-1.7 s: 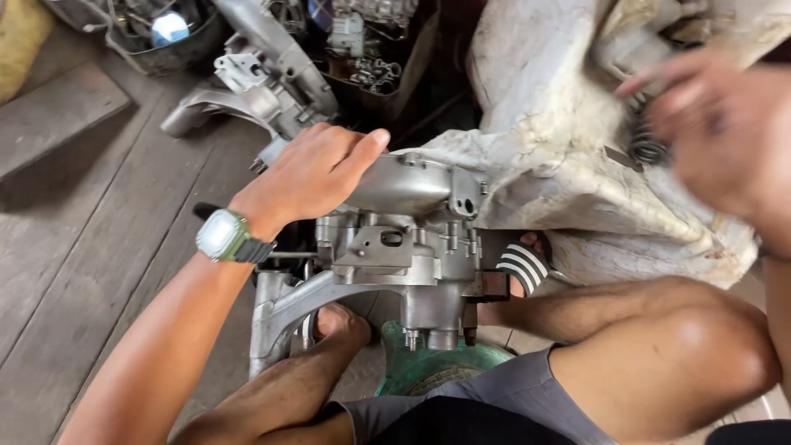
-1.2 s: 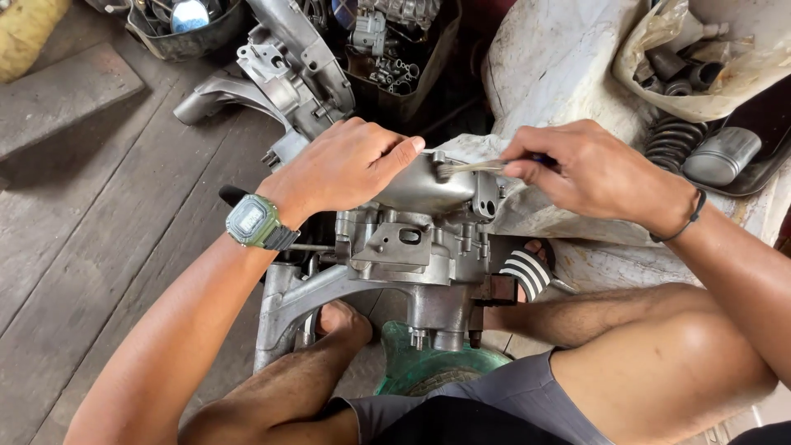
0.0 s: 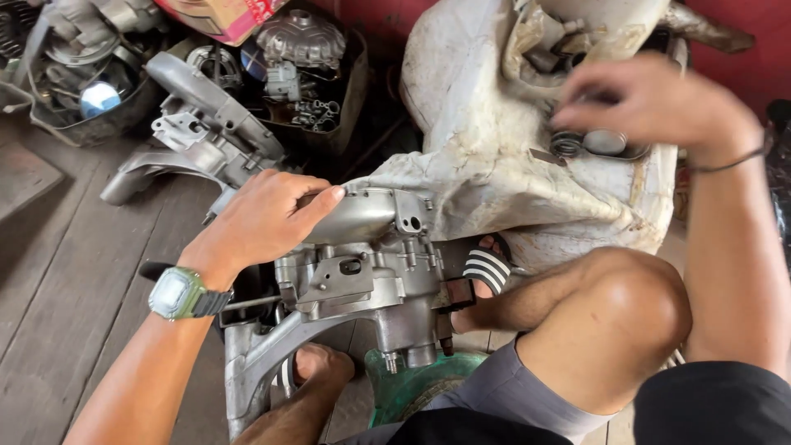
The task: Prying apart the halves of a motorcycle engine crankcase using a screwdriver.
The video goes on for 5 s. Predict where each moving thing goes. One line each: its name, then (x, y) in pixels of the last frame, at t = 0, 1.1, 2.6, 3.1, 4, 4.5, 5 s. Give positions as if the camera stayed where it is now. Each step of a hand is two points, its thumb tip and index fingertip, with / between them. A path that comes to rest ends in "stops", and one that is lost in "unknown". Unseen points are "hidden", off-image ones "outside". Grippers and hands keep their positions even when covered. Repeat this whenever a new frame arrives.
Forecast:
small wire brush with blue handle: hidden (682, 46) (704, 41) (692, 44) (673, 68) (661, 101) (546, 152)
left hand: (341, 191)/(335, 199) (336, 192)/(322, 220) (335, 192)/(296, 225) (335, 192)/(313, 227) (335, 190)/(307, 223) (335, 190)/(298, 221) (336, 188)/(290, 217)
right hand: (561, 122)/(556, 112) (689, 72)/(645, 76) (664, 64)/(682, 61) (649, 66)/(682, 60) (635, 105)/(659, 94) (631, 125)/(642, 116) (592, 172)/(552, 163)

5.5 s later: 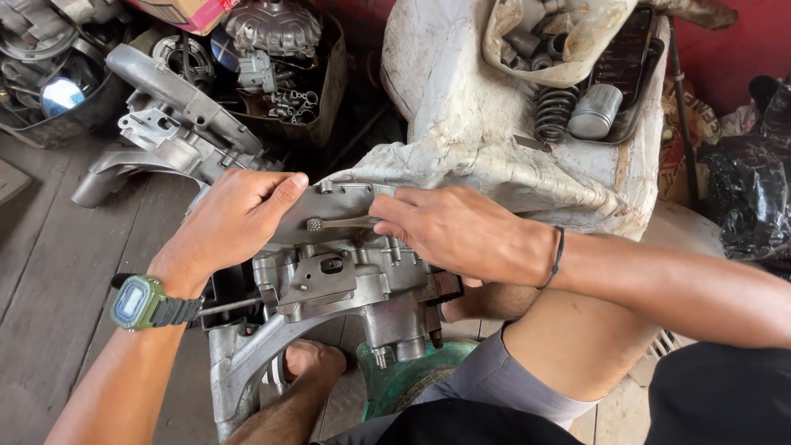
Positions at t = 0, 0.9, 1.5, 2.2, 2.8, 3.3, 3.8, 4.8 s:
small wire brush with blue handle: (358, 222) (317, 200) (319, 191) (291, 205) (282, 227) (286, 209) (286, 218) (699, 31)
silver engine crankcase with swingarm: (339, 272) (335, 272) (326, 281) (310, 298) (300, 305) (315, 295) (314, 295) (339, 276)
left hand: (302, 172)/(271, 227) (259, 158)/(306, 209) (245, 162)/(310, 185) (170, 154)/(296, 214) (163, 169)/(289, 234) (168, 180)/(227, 130) (172, 182)/(232, 133) (316, 201)/(307, 207)
right hand: (378, 225)/(382, 223) (333, 211)/(339, 191) (338, 208)/(345, 197) (303, 216)/(316, 202) (296, 238)/(305, 215) (295, 214)/(309, 199) (296, 228)/(308, 207) (649, 80)/(699, 56)

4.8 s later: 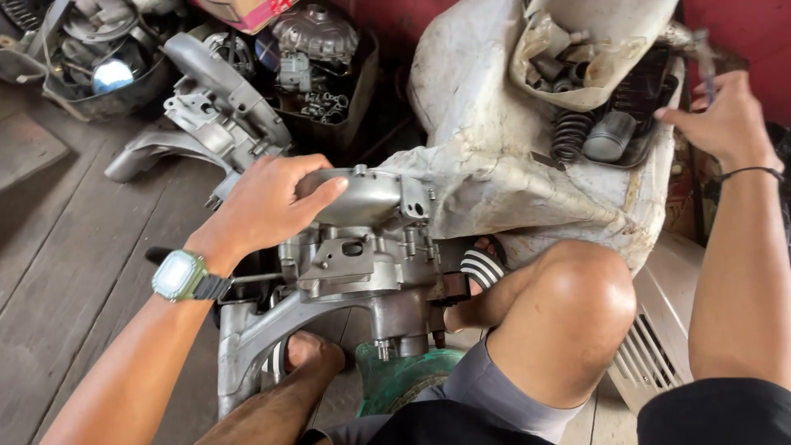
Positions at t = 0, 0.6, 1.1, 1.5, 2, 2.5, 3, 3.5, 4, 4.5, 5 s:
small wire brush with blue handle: (707, 72) (689, 73) (550, 162) (431, 238) (434, 263) (429, 280) (423, 278) (439, 291) (430, 285) (442, 269) (448, 284)
left hand: (345, 183)/(333, 191) (339, 186)/(326, 184) (340, 173)/(313, 205) (349, 172)/(315, 202) stops
right hand: (658, 112)/(706, 94) (649, 106)/(690, 83) (690, 46)/(674, 77) (442, 250)/(454, 248) (447, 272)/(442, 271) (440, 281)/(434, 298) (437, 291)/(432, 304) (447, 303)/(441, 319) (440, 302)/(435, 320) (451, 285)/(445, 294) (456, 301)/(455, 308)

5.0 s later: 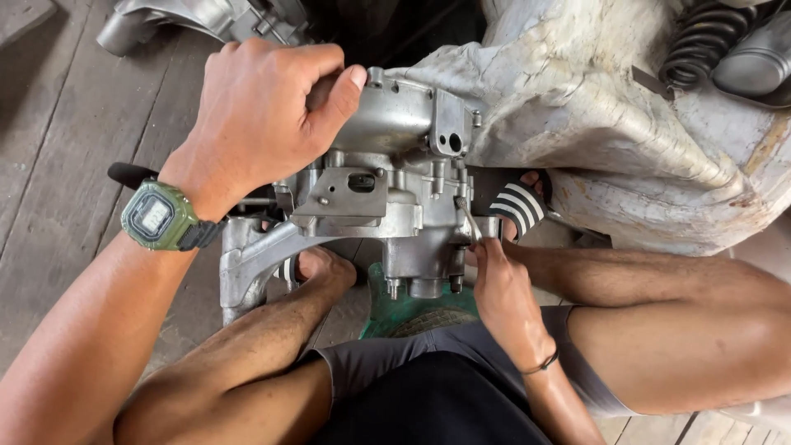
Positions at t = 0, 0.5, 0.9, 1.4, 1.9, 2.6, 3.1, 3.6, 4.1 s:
small wire brush with blue handle: (475, 230) (472, 231) (475, 203) (474, 194) (470, 187) (469, 194) (457, 211) (453, 233) (460, 220)
right hand: (480, 252)/(477, 258) (476, 254)/(473, 258) (484, 222)/(473, 193) (483, 228)/(484, 201) (472, 213)/(476, 198) (479, 207)/(465, 217) (457, 226)/(442, 242) (461, 202)/(433, 230) (460, 209)/(434, 232)

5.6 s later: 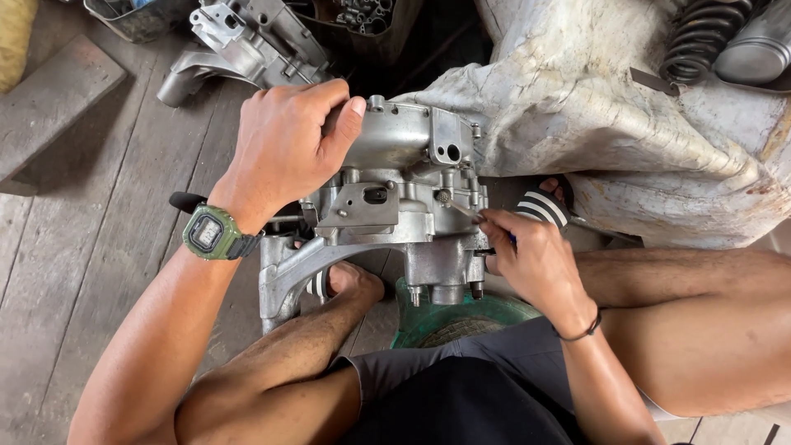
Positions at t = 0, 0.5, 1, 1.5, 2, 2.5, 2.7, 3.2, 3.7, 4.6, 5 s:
small wire brush with blue handle: (471, 213) (477, 256) (463, 276) (435, 289) (451, 274) (466, 258) (465, 255) (460, 248) (438, 258) (430, 262) (454, 265)
silver engine crankcase with swingarm: (382, 205) (384, 205) (382, 207) (376, 212) (364, 221) (363, 222) (358, 223) (371, 217) stops
left hand: (361, 99)/(326, 136) (357, 100)/(321, 134) (362, 98)/(328, 131) (363, 100)/(336, 129) (357, 107)/(344, 142) (356, 106)/(331, 141) (356, 107)/(338, 144) (366, 103)/(332, 137) stops
right hand: (489, 229)/(480, 216) (481, 273)/(475, 281) (474, 290)/(471, 281) (448, 294)/(459, 299) (455, 291)/(450, 283) (482, 261)/(482, 261) (464, 262)/(458, 248) (483, 249)/(477, 246) (442, 266)/(451, 254) (428, 267)/(441, 262) (462, 275)/(476, 273)

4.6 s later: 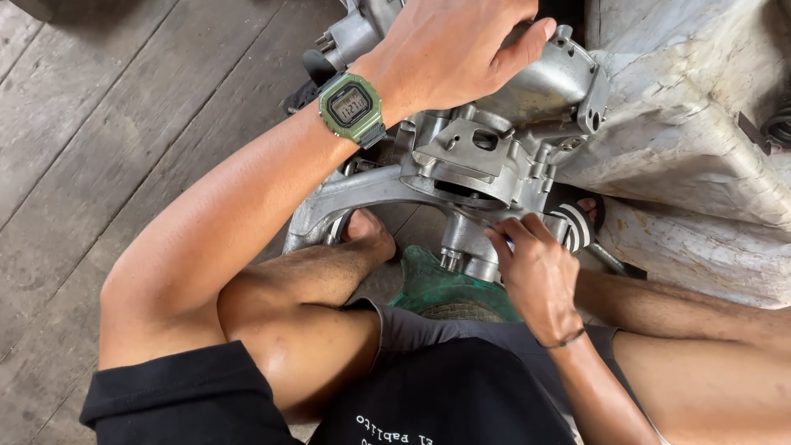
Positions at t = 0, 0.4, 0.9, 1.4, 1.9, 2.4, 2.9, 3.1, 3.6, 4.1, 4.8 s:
small wire brush with blue handle: (491, 229) (511, 240) (527, 228) (534, 232) (588, 187) (539, 151) (524, 151) (547, 149) (552, 161) (561, 178) (579, 146)
left hand: (546, 28)/(497, 51) (546, 26)/(493, 52) (545, 28)/(493, 53) (546, 23)/(498, 63) (546, 25)/(492, 57) (550, 22)/(488, 53) (550, 22)/(486, 52) (548, 20)/(490, 54) (552, 18)/(490, 57) (559, 31)/(496, 37) (555, 24)/(499, 70)
right hand: (488, 233)/(500, 232) (519, 251)/(531, 254) (546, 238)/(546, 234) (539, 240)/(549, 237) (605, 210)/(593, 176) (574, 200)/(544, 172) (594, 195)/(550, 174) (612, 192)/(572, 173) (599, 201)/(575, 189) (569, 202)/(565, 178) (591, 175)/(590, 156)

